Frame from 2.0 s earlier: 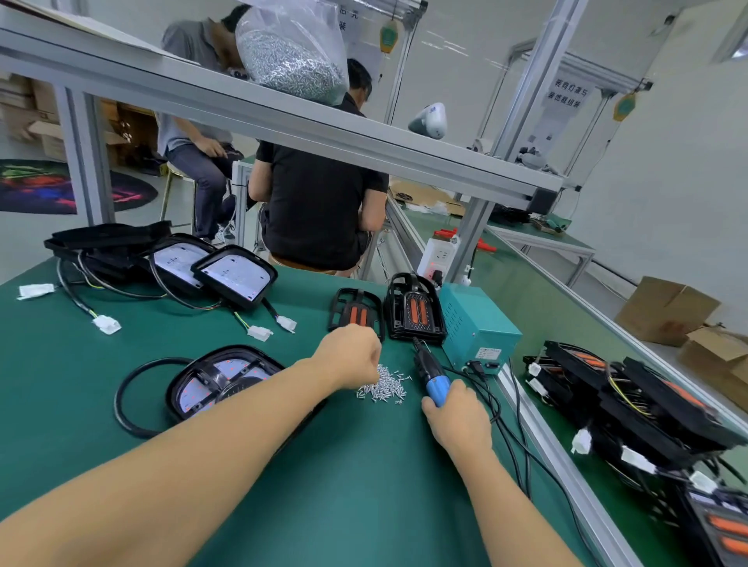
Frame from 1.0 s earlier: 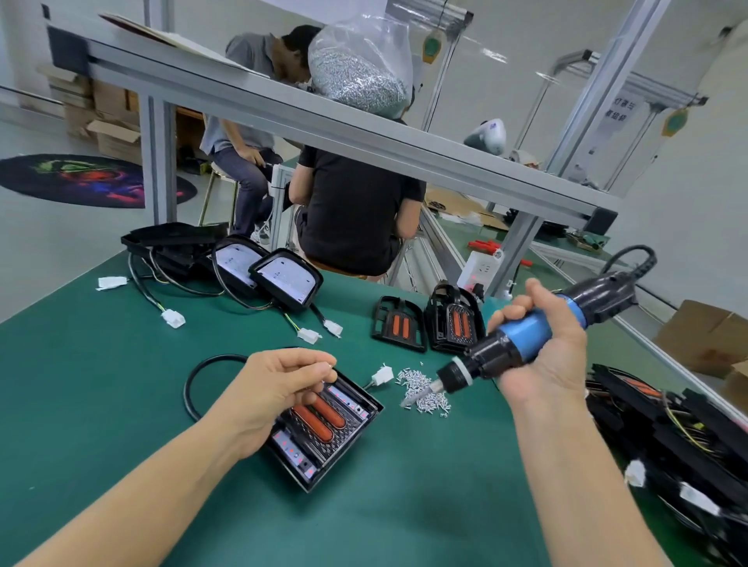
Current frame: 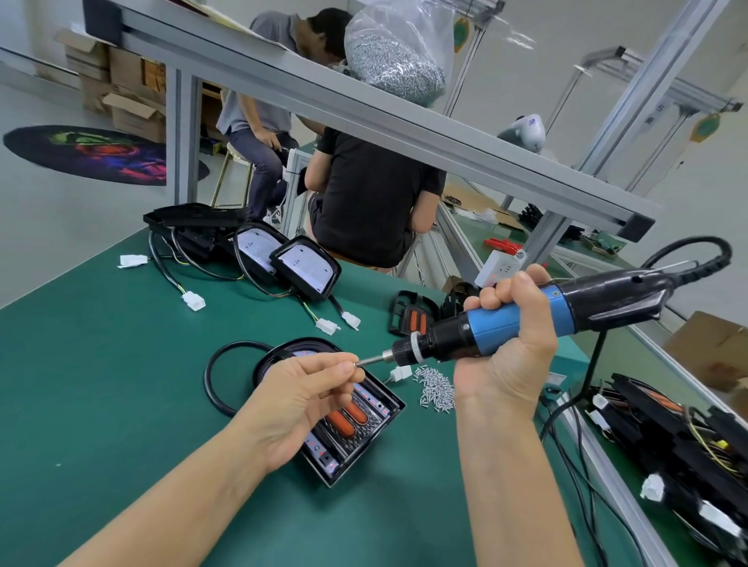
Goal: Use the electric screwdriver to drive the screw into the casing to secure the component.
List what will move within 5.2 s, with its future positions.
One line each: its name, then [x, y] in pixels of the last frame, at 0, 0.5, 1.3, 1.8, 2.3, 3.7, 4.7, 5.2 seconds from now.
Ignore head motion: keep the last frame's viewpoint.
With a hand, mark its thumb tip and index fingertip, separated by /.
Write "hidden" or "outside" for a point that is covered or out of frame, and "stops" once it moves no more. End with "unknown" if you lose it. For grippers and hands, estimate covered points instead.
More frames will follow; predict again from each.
blue and black electric screwdriver: [520, 320] [490, 317] [457, 320] [426, 314] [424, 309] [464, 301] [479, 308] [478, 305]
small silver screw: [356, 364] [333, 336] [325, 348] [313, 363] [313, 365] hidden hidden hidden
left hand: [352, 371]/[360, 365] [326, 345]/[337, 336] [275, 347]/[261, 314] [269, 357]/[273, 353] [267, 355]/[275, 352] [346, 341]/[345, 342] [323, 328]/[326, 318] [328, 330]/[334, 322]
right hand: [502, 273]/[524, 269] [464, 282]/[496, 265] [433, 291]/[464, 279] [397, 290]/[427, 275] [391, 288]/[418, 272] [433, 274]/[464, 259] [462, 271]/[491, 266] [463, 268]/[489, 262]

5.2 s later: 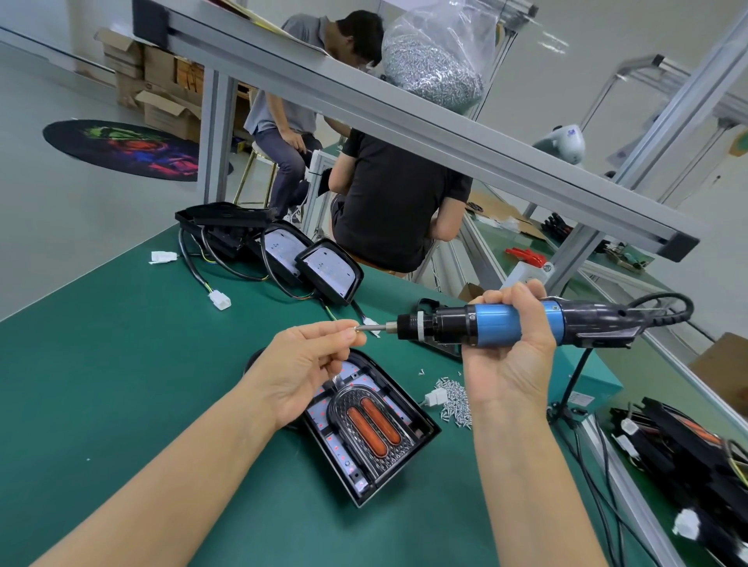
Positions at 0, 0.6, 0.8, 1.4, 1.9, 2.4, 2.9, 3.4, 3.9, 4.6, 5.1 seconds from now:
blue and black electric screwdriver: [514, 323] [518, 320] [514, 320] [468, 321] [465, 321] [463, 319] [459, 317] [453, 318] [449, 318] [569, 374] [582, 459]
black lamp casing with orange strips and cable: [365, 421] [365, 421] [365, 421] [366, 418] [370, 418] [372, 420] [372, 420] [373, 419] [361, 430] [349, 411] [369, 406]
left hand: [355, 339]/[361, 330] [358, 335]/[368, 335] [361, 336]/[368, 330] [310, 368]/[301, 370] [315, 369]/[310, 376] [323, 365]/[316, 360] [325, 364]/[317, 355] [324, 361]/[316, 353] [330, 359]/[323, 357] [285, 352]/[298, 342] [325, 332]/[336, 318]
right hand: [499, 283]/[528, 279] [495, 282]/[529, 271] [491, 284]/[526, 274] [436, 299]/[463, 281] [431, 300]/[460, 282] [427, 301]/[449, 282] [418, 298]/[437, 296] [412, 311]/[439, 299] [407, 311]/[427, 298] [563, 331]/[584, 335] [579, 418]/[594, 426]

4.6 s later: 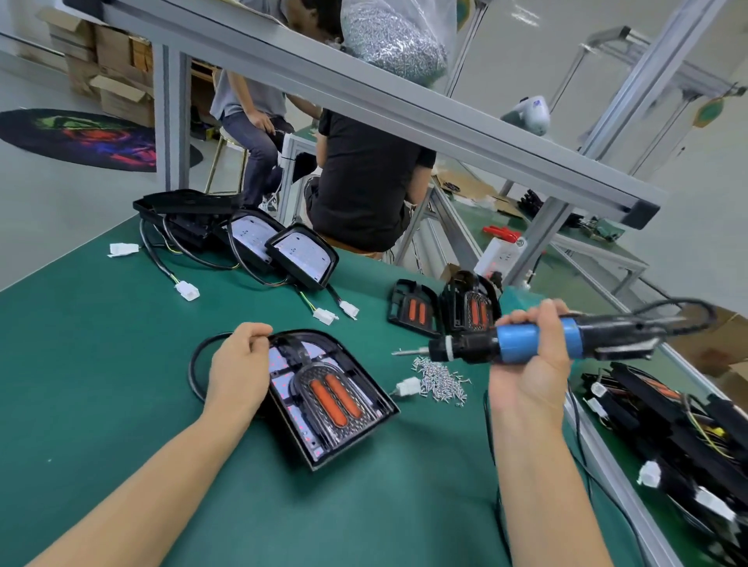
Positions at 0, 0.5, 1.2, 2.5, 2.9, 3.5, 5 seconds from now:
blue and black electric screwdriver: [535, 341] [552, 422] [538, 446] [595, 396] [565, 336] [544, 326] [487, 336]
left hand: [258, 339]/[271, 329] [296, 316]/[307, 301] [425, 391]/[430, 384] [431, 336]/[428, 326] [379, 336]/[391, 330] [370, 333]/[380, 328] [357, 366]/[359, 372]
right hand: [528, 300]/[549, 303] [548, 383]/[563, 390] [536, 410]/[552, 418] [586, 354]/[615, 360] [566, 294]/[585, 295] [532, 281]/[561, 283] [455, 307]/[479, 314]

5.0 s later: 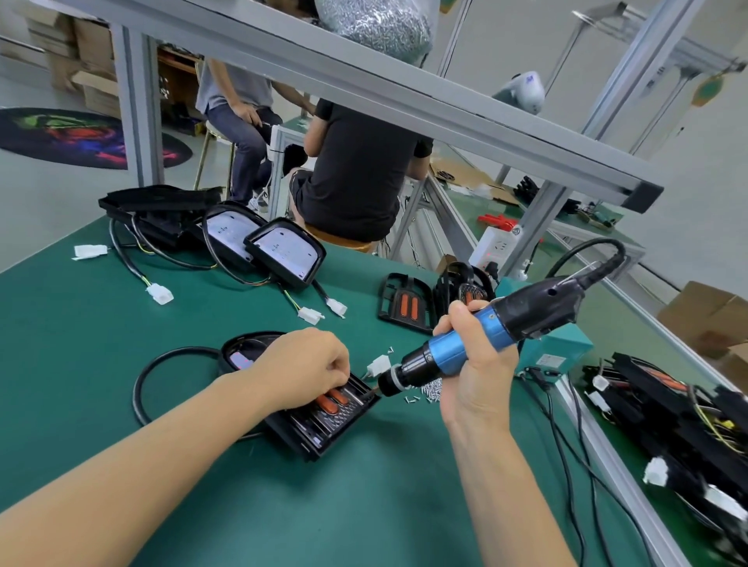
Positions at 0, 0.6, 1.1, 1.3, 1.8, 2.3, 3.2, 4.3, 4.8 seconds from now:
blue and black electric screwdriver: [479, 336] [503, 351] [560, 359] [556, 357] [539, 346] [476, 315] [361, 300] [497, 380] [535, 404]
small silver screw: hidden hidden hidden [380, 353] [365, 354] [306, 336] hidden hidden hidden
left hand: [342, 369]/[345, 376] [347, 368]/[348, 377] [380, 356]/[386, 364] [375, 356]/[381, 363] [361, 359]/[370, 363] [306, 343]/[306, 352] [240, 342]/[243, 352] [272, 332]/[276, 340] [394, 372]/[400, 372]
right hand: [444, 304]/[470, 312] [487, 312]/[511, 307] [575, 311]/[575, 314] [568, 309]/[567, 312] [548, 297]/[552, 303] [476, 265]/[492, 267] [334, 268]/[356, 256] [488, 330]/[516, 335] unknown

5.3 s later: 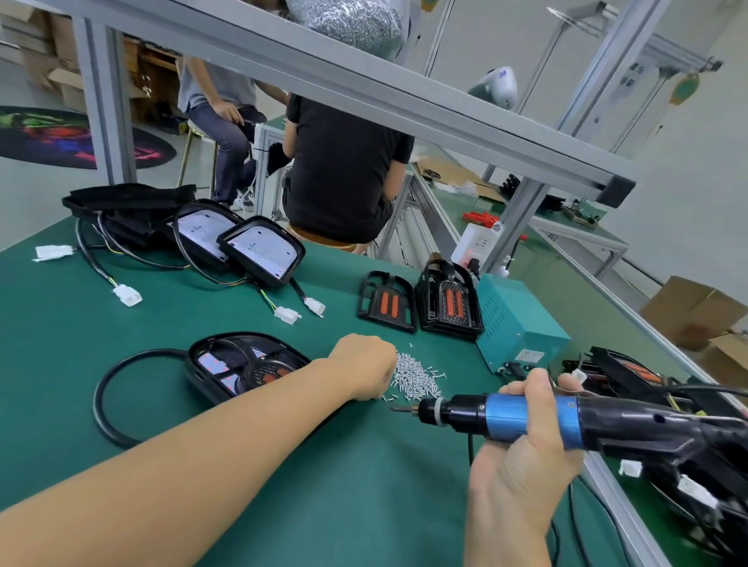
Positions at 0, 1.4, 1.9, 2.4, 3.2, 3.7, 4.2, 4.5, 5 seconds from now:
blue and black electric screwdriver: [540, 421] [551, 396] [604, 378] [600, 379] [548, 371] [509, 367] [483, 378] [502, 376] [446, 370]
small silver screw: hidden hidden [410, 343] [410, 342] [365, 357] [380, 383] [370, 397] [353, 382] [276, 428]
left hand: [370, 377]/[381, 388] [401, 368]/[411, 371] [409, 341]/[417, 334] [409, 352]/[417, 348] [357, 358]/[358, 369] [360, 371]/[368, 373] [345, 360]/[354, 369] [348, 326]/[352, 333] [226, 361]/[172, 364]
right hand: [531, 370]/[562, 379] [553, 360]/[556, 362] [607, 328]/[638, 334] [601, 327]/[632, 335] [546, 320]/[578, 332] [495, 325]/[521, 326] [466, 338]/[491, 339] [485, 334]/[514, 336] [422, 329]/[449, 316]

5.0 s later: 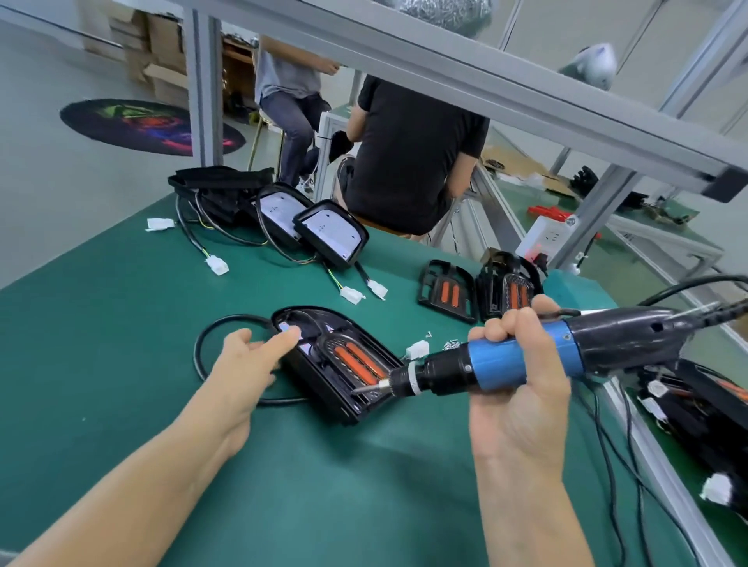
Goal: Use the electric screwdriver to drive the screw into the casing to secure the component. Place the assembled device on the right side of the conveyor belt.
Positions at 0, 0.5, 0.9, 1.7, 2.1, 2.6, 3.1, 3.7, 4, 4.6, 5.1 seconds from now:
blue and black electric screwdriver: [526, 355] [488, 349] [465, 351] [447, 362] [430, 361] [458, 365] [671, 356] [575, 423] [569, 422] [564, 413] [562, 405]
black lamp casing with orange strips and cable: [339, 362] [339, 359] [341, 361] [347, 362] [348, 362] [347, 362] [353, 365] [355, 366] stops
small silver screw: [354, 392] [339, 403] [330, 412] hidden hidden hidden hidden hidden hidden hidden hidden
left hand: [304, 329]/[254, 329] [316, 331]/[309, 325] [308, 333]/[300, 317] [307, 344]/[310, 327] [306, 344]/[311, 327] [305, 346]/[310, 330] [312, 338]/[310, 329] [313, 340]/[313, 331] [314, 341]/[315, 329] [313, 341]/[315, 329] [313, 342]/[312, 321]
right hand: [503, 313]/[532, 302] [460, 311]/[493, 289] [438, 311]/[470, 291] [400, 330]/[436, 302] [391, 329]/[420, 316] [424, 322]/[467, 286] [616, 308]/[666, 312] [533, 378]/[571, 395] [532, 379]/[562, 401] [531, 374]/[573, 397] [454, 332]/[485, 318]

